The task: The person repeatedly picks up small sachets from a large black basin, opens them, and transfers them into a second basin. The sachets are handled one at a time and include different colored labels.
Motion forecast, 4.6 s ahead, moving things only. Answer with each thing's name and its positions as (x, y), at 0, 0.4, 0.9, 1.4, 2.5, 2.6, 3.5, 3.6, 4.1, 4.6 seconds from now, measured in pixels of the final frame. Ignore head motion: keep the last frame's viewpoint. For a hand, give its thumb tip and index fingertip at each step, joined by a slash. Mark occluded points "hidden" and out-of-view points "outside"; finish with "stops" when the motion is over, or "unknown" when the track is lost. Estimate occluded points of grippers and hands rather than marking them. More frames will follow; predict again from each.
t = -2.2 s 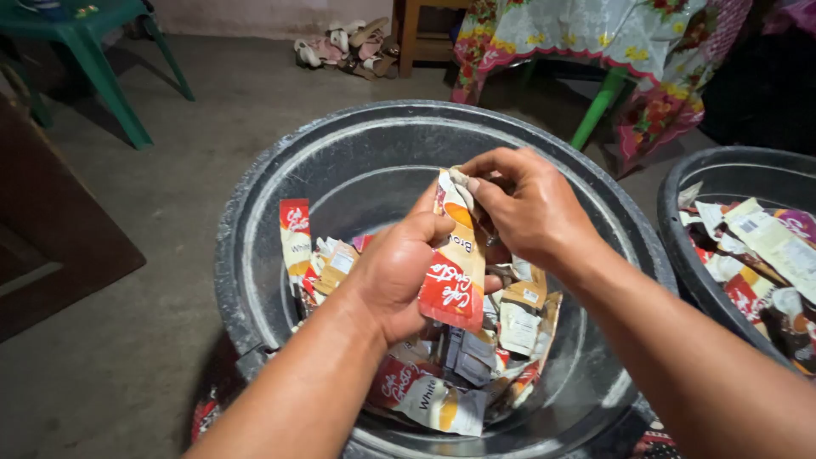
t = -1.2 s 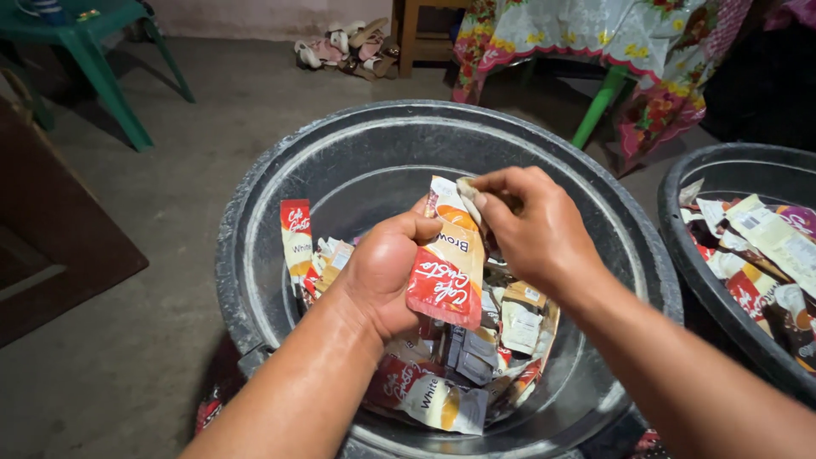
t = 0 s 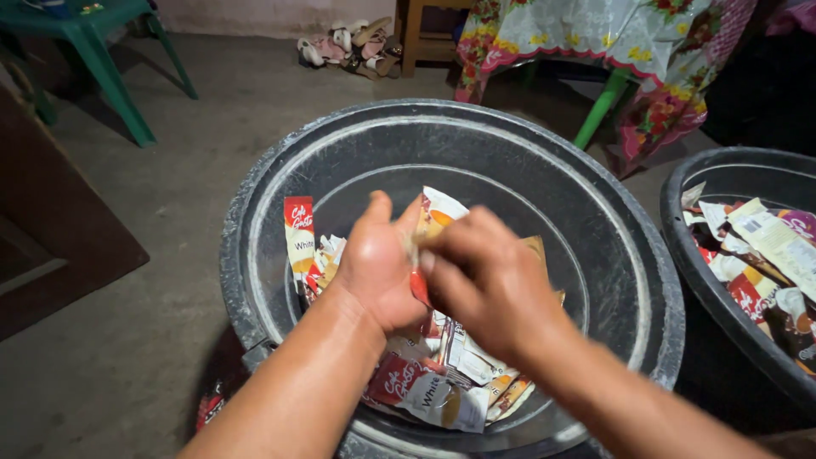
Cafe Gusto Brown sachet: (431, 236) (456, 265) (448, 261) (450, 273) (511, 300) (543, 284) (771, 284) (803, 292) outside (813, 313)
small yellowish cleaning rag: (418, 255) (447, 197) (442, 209) (448, 207) hidden hidden hidden hidden (517, 309) (517, 309)
left hand: (380, 185)/(460, 186) (395, 183)/(485, 193) (427, 196)/(480, 207) (438, 206)/(485, 222) (505, 246)/(543, 272) (517, 249)/(550, 275) (698, 233)/(725, 243) (728, 238)/(758, 250) outside (767, 250)/(756, 250)
right hand: (429, 263)/(422, 244) (460, 212)/(454, 196) (455, 221)/(451, 206) (459, 225)/(456, 211) (563, 248)/(543, 253) (606, 247)/(581, 255) outside outside outside outside

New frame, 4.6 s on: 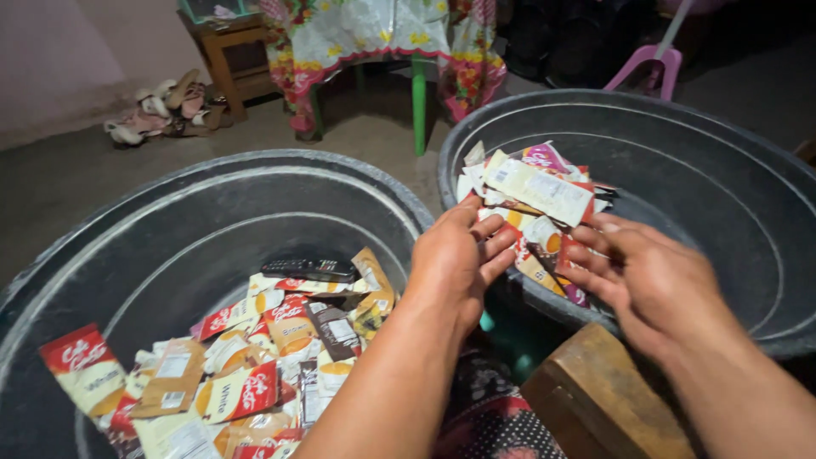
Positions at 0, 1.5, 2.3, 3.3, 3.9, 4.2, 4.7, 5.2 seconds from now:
Cafe Gusto White sachet: (238, 393) (219, 390) (246, 376) (183, 338) (167, 343) (189, 377) (182, 360) (152, 346)
small yellowish cleaning rag: (370, 312) (370, 312) hidden (194, 372) (191, 341) (189, 284) (198, 288) (192, 359)
left hand: (470, 203)/(480, 200) (145, 395)/(191, 394) (231, 342)/(268, 339) (174, 321)/(221, 307) (158, 307)/(202, 297) (179, 317)/(220, 304) (172, 313)/(212, 302) (148, 303)/(193, 294)
right hand: (613, 228)/(597, 224) (249, 359)/(251, 362) (327, 338)/(340, 330) (169, 384)/(169, 363) (158, 345)/(152, 327) (182, 305)/(161, 296) (181, 304)/(170, 287) (165, 372)/(140, 357)

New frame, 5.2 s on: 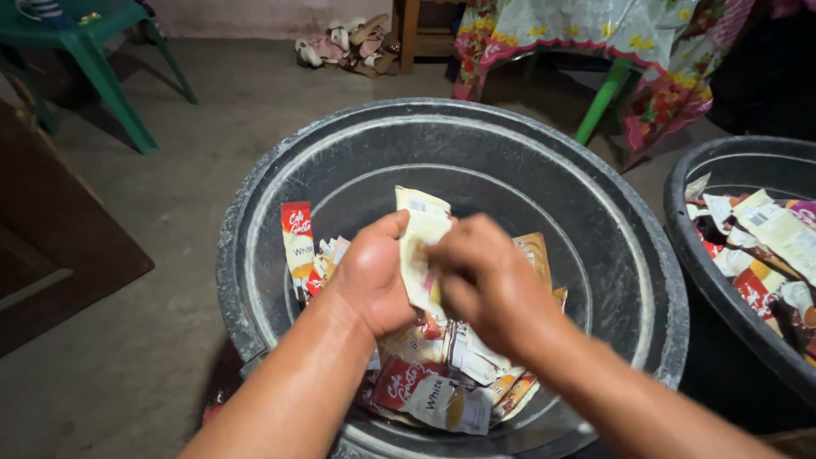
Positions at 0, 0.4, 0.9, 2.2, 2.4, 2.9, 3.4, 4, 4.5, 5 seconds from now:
Cafe Gusto White sachet: (422, 249) (422, 239) (424, 249) (415, 234) (416, 238) (430, 251) (435, 251) (441, 264) (458, 257) (447, 255)
small yellowish cleaning rag: (433, 274) (406, 277) (422, 253) (429, 256) (421, 259) (431, 231) (446, 222) (438, 215) (467, 197) (458, 199)
left hand: (412, 209)/(460, 217) (355, 197)/(442, 209) (420, 218)/(463, 224) (389, 207)/(442, 205) (398, 211)/(444, 209) (387, 205)/(469, 210) (430, 223)/(471, 227) (448, 241)/(478, 237) (452, 247)/(481, 240) (450, 233)/(489, 232)
right hand: (445, 277)/(429, 254) (427, 295)/(412, 277) (438, 269)/(428, 250) (432, 250)/(430, 233) (430, 262)/(424, 246) (441, 232)/(434, 217) (457, 220)/(449, 205) (458, 218)/(449, 204) (475, 197)/(470, 183) (466, 202)/(461, 185)

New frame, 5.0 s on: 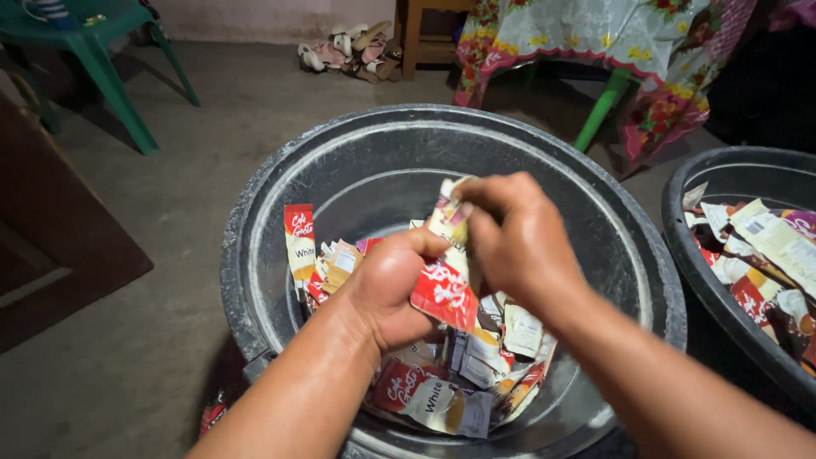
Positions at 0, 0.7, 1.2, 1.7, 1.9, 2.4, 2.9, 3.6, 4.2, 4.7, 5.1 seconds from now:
Cafe Gusto White sachet: (447, 258) (429, 242) (435, 229) (408, 227) (414, 234) (501, 304) (593, 269) (777, 297) outside stops
small yellowish cleaning rag: (459, 201) (435, 265) (412, 260) (450, 263) (471, 296) hidden hidden (430, 345) stops
left hand: (451, 236)/(489, 234) (420, 218)/(462, 220) (385, 213)/(464, 237) (390, 203)/(433, 196) (397, 218)/(435, 221) (504, 280)/(522, 288) (543, 229)/(588, 251) (732, 242)/(770, 246) outside/(792, 256) (575, 240)/(571, 240) (432, 266)/(438, 263)
right hand: (466, 205)/(462, 189) (452, 284)/(443, 268) (427, 275)/(418, 257) (460, 282)/(450, 265) (478, 292)/(469, 284) (559, 236)/(525, 260) (702, 262)/(673, 259) outside outside (738, 264)/(716, 255) (530, 279)/(520, 280)

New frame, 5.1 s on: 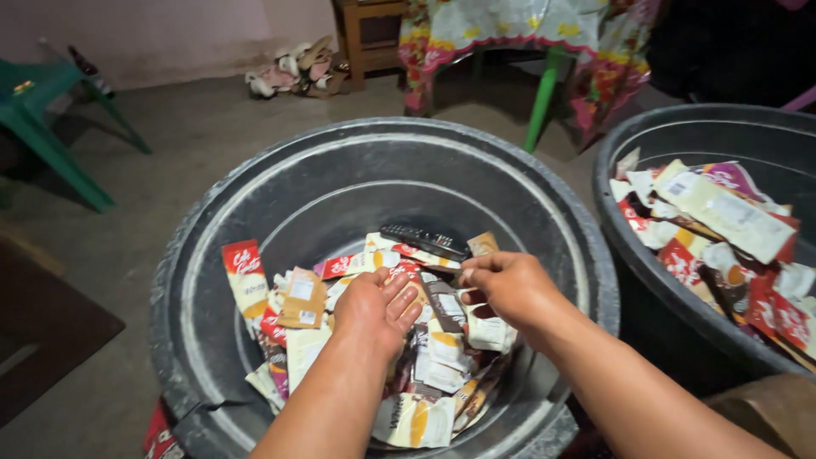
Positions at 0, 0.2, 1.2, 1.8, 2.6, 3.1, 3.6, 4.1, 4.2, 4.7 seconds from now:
Cafe Gusto Brown sachet: hidden hidden hidden (372, 256) (309, 280) (330, 275) (324, 256) (319, 241) (324, 247) (362, 287)
small yellowish cleaning rag: (391, 352) (391, 352) (391, 352) (391, 352) (372, 353) (354, 256) (363, 254) (347, 266) (334, 277) (366, 258)
left hand: (377, 275)/(388, 270) (362, 295)/(372, 292) (376, 297)/(380, 300) (356, 256)/(384, 260) (310, 280)/(324, 261) (329, 254)/(356, 254) (306, 234)/(350, 228) (307, 230)/(354, 227) (305, 238)/(360, 241) (339, 241)/(385, 236)
right hand: (470, 272)/(463, 274) (440, 293)/(437, 298) (412, 311)/(413, 310) (387, 267)/(394, 268) (376, 386)/(371, 349) (359, 269)/(361, 249) (347, 267)/(350, 246) (336, 276)/(339, 250) (331, 297)/(329, 273) (360, 259)/(359, 234)

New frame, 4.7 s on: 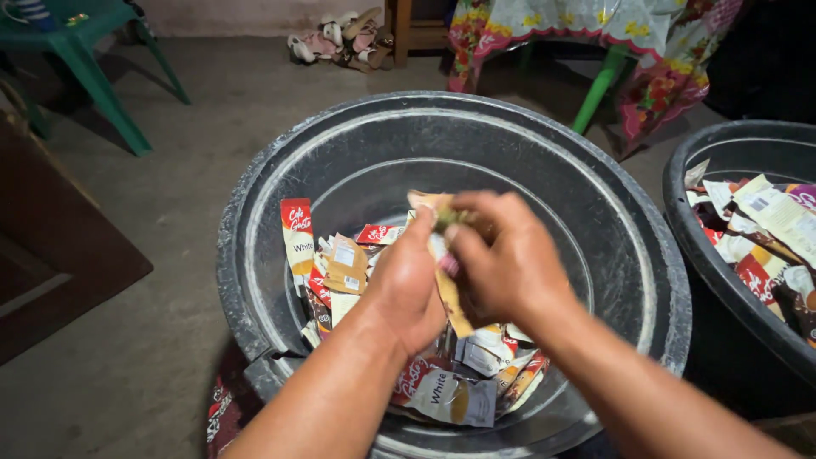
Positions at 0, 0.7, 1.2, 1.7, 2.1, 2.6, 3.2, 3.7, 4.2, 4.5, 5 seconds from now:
Cafe Gusto Brown sachet: (440, 261) (428, 238) (431, 244) (428, 251) (452, 279) (458, 283) (432, 249) (429, 245) (420, 238) (407, 225) (405, 223)
small yellowish cleaning rag: (449, 232) (424, 266) (422, 264) (431, 266) (443, 211) (450, 218) (422, 250) (479, 237) (444, 230) (418, 262) (439, 256)
left hand: (422, 211)/(470, 212) (380, 199)/(451, 205) (386, 201)/(449, 221) (413, 211)/(455, 222) (420, 209)/(475, 216) (403, 212)/(466, 220) (409, 206)/(457, 216) (403, 212)/(412, 193) (410, 206)/(462, 213) (383, 206)/(438, 210) (374, 194)/(441, 205)
right hand: (452, 231)/(451, 206) (429, 272)/(427, 257) (430, 269)/(427, 249) (442, 276)/(437, 261) (452, 226)/(452, 211) (451, 225)/(446, 209) (438, 270)/(438, 255) (457, 247)/(457, 260) (448, 239)/(442, 227) (421, 274)/(421, 257) (433, 272)/(436, 255)

